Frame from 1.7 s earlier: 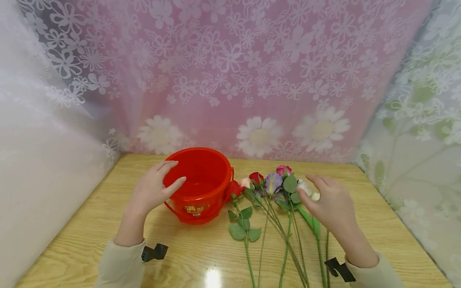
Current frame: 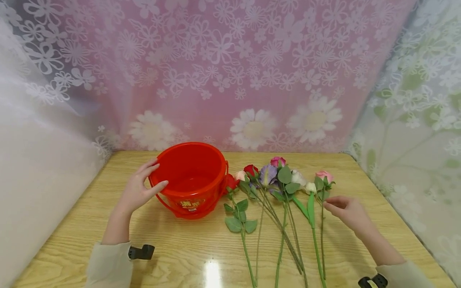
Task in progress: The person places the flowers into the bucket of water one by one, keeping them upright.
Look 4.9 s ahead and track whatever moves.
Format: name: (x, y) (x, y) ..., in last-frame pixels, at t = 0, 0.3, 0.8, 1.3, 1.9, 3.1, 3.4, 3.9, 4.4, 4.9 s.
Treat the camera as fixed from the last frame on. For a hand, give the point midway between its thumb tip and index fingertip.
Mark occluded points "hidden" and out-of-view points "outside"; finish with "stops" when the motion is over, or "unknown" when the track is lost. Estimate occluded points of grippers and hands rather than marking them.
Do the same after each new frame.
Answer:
light pink rose: (323, 209) (323, 209) (323, 209) (323, 209) (322, 207) (324, 207) (327, 202) (327, 190) (319, 179) (303, 173)
right hand: (328, 201) (330, 207) (331, 211) (328, 212) (325, 214) (326, 214) (330, 208) (329, 197) (320, 185) (306, 177)

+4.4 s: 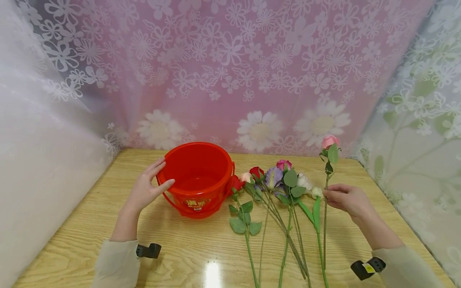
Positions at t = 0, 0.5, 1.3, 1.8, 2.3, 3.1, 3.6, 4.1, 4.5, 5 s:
light pink rose: (327, 183) (311, 176) (291, 158) (288, 142) (280, 132) (249, 137) (232, 143) (219, 147) (214, 150) (208, 151)
right hand: (327, 189) (312, 181) (292, 160) (291, 142) (284, 132) (247, 142) (232, 149) (221, 155) (217, 157) (218, 159)

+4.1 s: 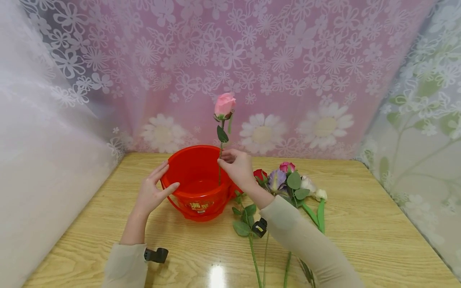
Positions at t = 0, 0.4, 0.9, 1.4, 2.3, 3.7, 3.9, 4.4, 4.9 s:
light pink rose: (221, 150) (217, 152) (211, 154) stops
right hand: (223, 157) (220, 160) (220, 162) (229, 166) (258, 172) (312, 199) (316, 203) (320, 214) (327, 225)

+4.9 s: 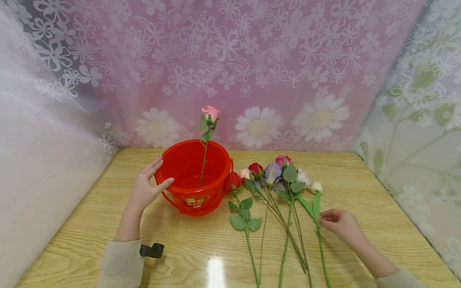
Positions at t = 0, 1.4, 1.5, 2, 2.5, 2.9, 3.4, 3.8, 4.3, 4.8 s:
white tulip: (318, 227) (318, 228) (318, 228) (318, 228) (320, 228) (322, 228) (328, 226) (329, 219) (326, 207) (314, 194)
right hand: (322, 218) (323, 237) (322, 237) (323, 239) (325, 239) (327, 238) (332, 235) (333, 228) (328, 216) (315, 201)

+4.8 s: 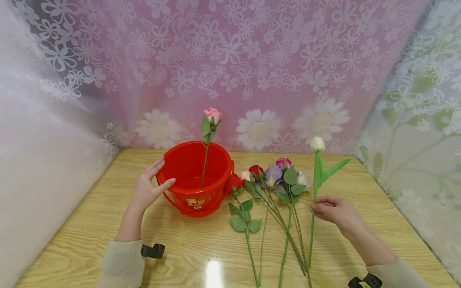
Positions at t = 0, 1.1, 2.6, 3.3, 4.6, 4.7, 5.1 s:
white tulip: (315, 195) (287, 171) (254, 129) (248, 119) (224, 144) (222, 146) (219, 149)
right hand: (316, 203) (288, 179) (253, 139) (245, 129) (223, 156) (223, 158) (221, 161)

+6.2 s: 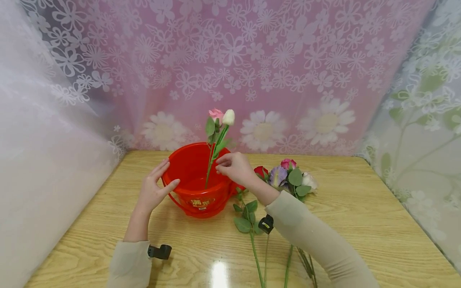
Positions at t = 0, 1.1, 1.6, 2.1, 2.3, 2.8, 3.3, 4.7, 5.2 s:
right hand: (221, 166) (242, 171) (264, 179) (283, 187) (289, 190) (305, 200) (310, 206) (306, 218) (305, 217)

